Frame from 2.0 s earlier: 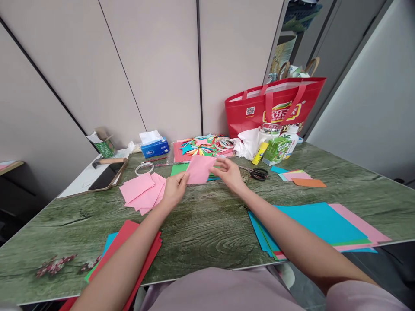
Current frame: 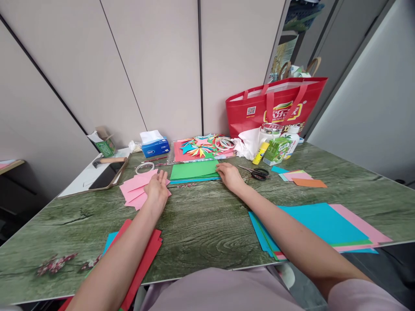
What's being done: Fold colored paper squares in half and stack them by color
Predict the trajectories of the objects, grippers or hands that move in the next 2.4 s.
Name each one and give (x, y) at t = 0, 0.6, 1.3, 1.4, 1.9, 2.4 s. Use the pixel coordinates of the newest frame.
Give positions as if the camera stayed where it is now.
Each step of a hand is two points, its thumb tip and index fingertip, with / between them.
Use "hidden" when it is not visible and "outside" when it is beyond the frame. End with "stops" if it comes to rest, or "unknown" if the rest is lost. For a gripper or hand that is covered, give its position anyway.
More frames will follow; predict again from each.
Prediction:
green paper sheet: (194, 170) (200, 166) (201, 168) (200, 173) (198, 181) (198, 179)
left hand: (159, 176)/(155, 172) (192, 179)/(182, 161) (199, 184)/(176, 157) (199, 183)/(176, 156) (200, 182)/(198, 167) (199, 182)/(194, 170)
right hand: (219, 171)/(215, 173) (223, 162)/(219, 160) (214, 165)/(217, 152) (212, 169)/(214, 152) (207, 173)/(208, 171) (205, 177)/(210, 167)

